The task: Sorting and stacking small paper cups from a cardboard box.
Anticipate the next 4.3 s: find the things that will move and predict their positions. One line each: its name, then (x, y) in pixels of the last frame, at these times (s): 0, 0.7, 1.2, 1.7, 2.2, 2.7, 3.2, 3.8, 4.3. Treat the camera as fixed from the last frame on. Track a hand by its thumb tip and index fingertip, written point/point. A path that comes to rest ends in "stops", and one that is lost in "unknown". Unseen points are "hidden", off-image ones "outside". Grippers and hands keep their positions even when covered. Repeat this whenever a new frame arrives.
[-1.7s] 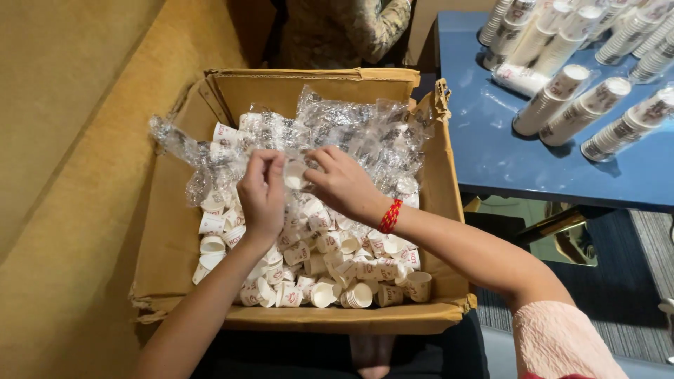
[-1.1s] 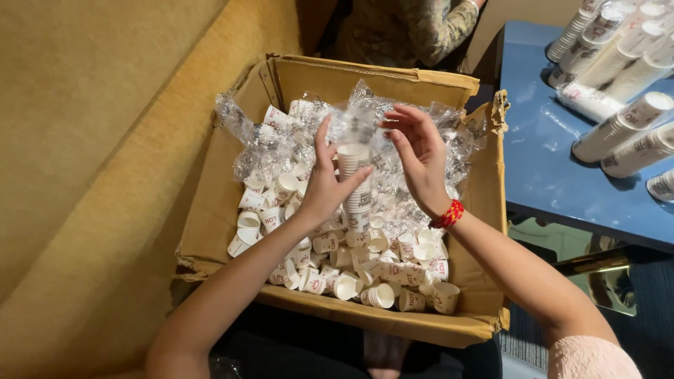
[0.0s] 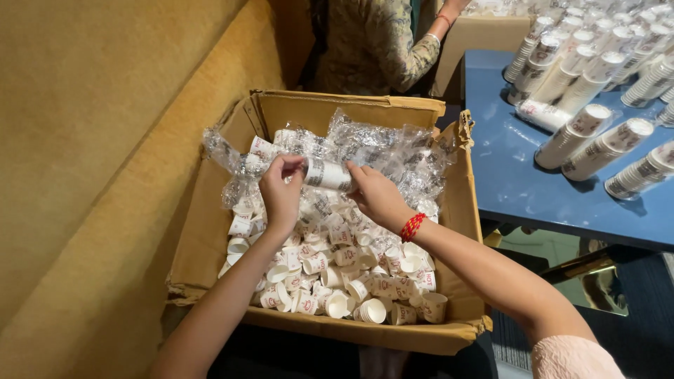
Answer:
plastic-wrapped stack of paper cups: (327, 175) (326, 177) (310, 188) (399, 146) (562, 185) (571, 178) stops
left hand: (299, 168)/(298, 159) (291, 161)/(294, 170) (283, 167)/(289, 166) (279, 164)/(286, 167) (310, 218)/(308, 206) (296, 276)/(283, 253) (285, 275)/(269, 254) (227, 265)/(227, 238) (199, 260)/(207, 239)
right hand: (352, 196)/(346, 164) (335, 201)/(343, 175) (336, 210)/(324, 203) (437, 165)/(457, 137) (567, 169)/(609, 163) (570, 175)/(613, 162) (358, 214)/(360, 206) (251, 222)/(241, 221) (260, 236)/(244, 235)

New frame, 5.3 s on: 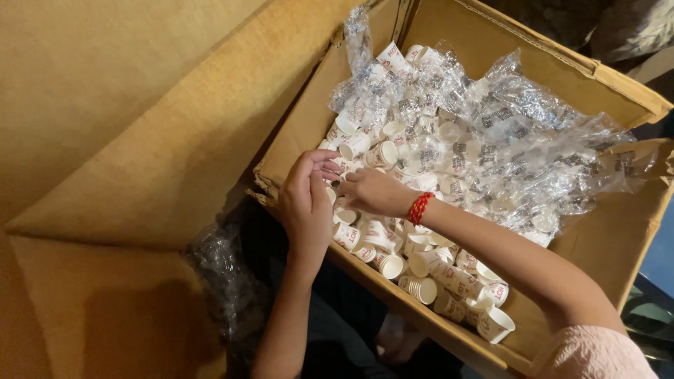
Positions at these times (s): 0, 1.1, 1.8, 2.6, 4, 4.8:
stack of white paper cups: (349, 183) (419, 231) (441, 216) (445, 213) (417, 205) (412, 220)
left hand: (316, 167)/(334, 156) (326, 161)/(343, 152) stops
right hand: (349, 204)/(341, 190) (424, 262)/(419, 255) (439, 207)/(441, 207) (448, 218)/(439, 214) (420, 217)/(411, 198) (423, 226)/(410, 221)

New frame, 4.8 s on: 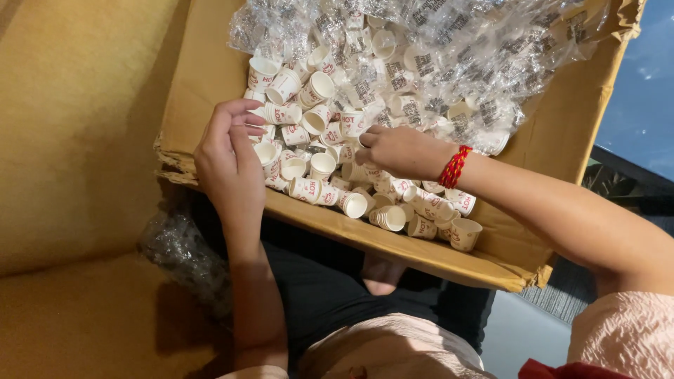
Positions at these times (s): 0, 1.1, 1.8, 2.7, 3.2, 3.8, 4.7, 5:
stack of white paper cups: (365, 157) (371, 156) (315, 147) (323, 160) (250, 132) (268, 148) (256, 108) (254, 84)
left hand: (236, 120)/(254, 105) (235, 118)/(252, 105) (228, 125)/(246, 109) (228, 124)/(246, 105) (213, 125)/(231, 108) (205, 121)/(223, 107) (200, 123)/(218, 109) (200, 122)/(219, 108)
right hand: (378, 160)/(364, 159) (386, 169)/(368, 161) (323, 169)/(309, 154) (331, 175)/(310, 162) (263, 152)/(245, 142) (273, 171)/(258, 156) (262, 123)/(248, 93) (255, 107)/(241, 79)

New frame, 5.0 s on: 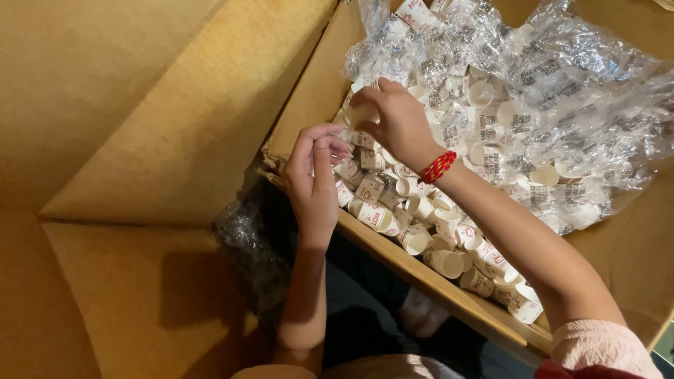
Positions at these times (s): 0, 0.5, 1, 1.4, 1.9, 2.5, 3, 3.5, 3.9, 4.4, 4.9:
stack of white paper cups: (363, 114) (357, 108) (354, 105) (358, 136) (442, 180) (461, 198) (456, 193) (450, 195) stops
left hand: (323, 137)/(340, 129) (323, 138)/(340, 131) (322, 141)/(338, 134) (340, 145)/(324, 116) (457, 210)/(445, 131) (486, 218)/(473, 145) (476, 216)/(470, 156) (468, 212)/(451, 163) (465, 213)/(449, 161) (465, 215)/(453, 166) (460, 220)/(445, 173)
right hand: (358, 133)/(354, 108) (358, 131)/(348, 115) (348, 132)/(345, 121) (368, 133)/(372, 119) (483, 166)/(472, 130) (503, 190)/(506, 176) (505, 196)/(495, 186) (485, 202)/(477, 193) (484, 206)/(474, 193) (481, 207)/(472, 198) (472, 208)/(466, 203)

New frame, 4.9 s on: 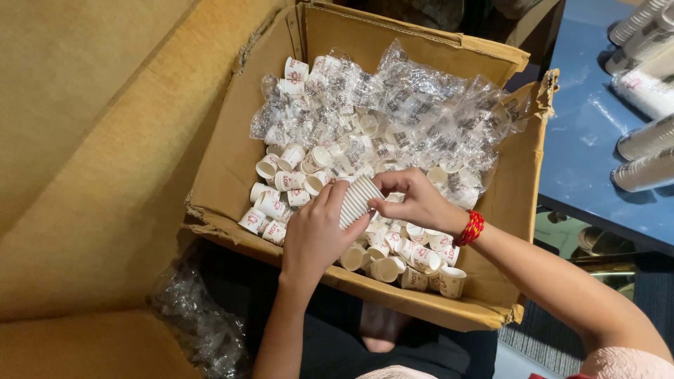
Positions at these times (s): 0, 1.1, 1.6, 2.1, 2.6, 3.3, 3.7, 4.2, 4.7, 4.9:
left hand: (367, 217)/(344, 182) (364, 221)/(342, 190) (357, 224)/(341, 192) (359, 232)/(339, 186) (354, 231)/(337, 186) (351, 233)/(333, 184) (352, 236)/(333, 184) (347, 246)/(337, 195) (343, 237)/(331, 199) (343, 237)/(331, 199)
right hand: (374, 205)/(369, 203) (368, 210)/(364, 206) (367, 213)/(360, 206) (365, 213)/(358, 202) (360, 216)/(356, 203) (356, 220)/(354, 203) (355, 221)/(354, 201) (355, 222)/(358, 199) stops

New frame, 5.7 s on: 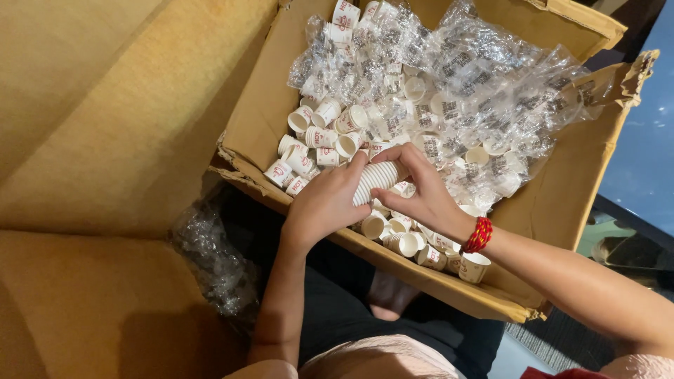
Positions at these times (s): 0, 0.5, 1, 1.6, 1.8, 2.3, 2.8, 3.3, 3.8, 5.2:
stack of white paper cups: (370, 182) (371, 182) (372, 182) (370, 183) (370, 183) (368, 182) (374, 184) (369, 169) (363, 157) (449, 140)
clear printed plastic sleeve: hidden hidden hidden hidden hidden hidden (552, 116) (536, 110) (505, 121) (506, 277)
left hand: (367, 207)/(363, 161) (367, 208)/(362, 164) (365, 208)/(361, 165) (365, 210)/(361, 166) (364, 210)/(360, 167) (369, 222)/(369, 155) (387, 205)/(399, 138) (383, 187)/(381, 130) (391, 178)/(376, 114) (478, 110)/(434, 67)
right hand: (376, 193)/(379, 161) (374, 195)/(378, 162) (370, 198)/(379, 161) (367, 197)/(379, 161) (365, 197)/(377, 162) (364, 201)/(381, 156) (383, 222)/(393, 166) (585, 79)/(573, 67) (529, 116)/(538, 107) (484, 222)/(491, 215)

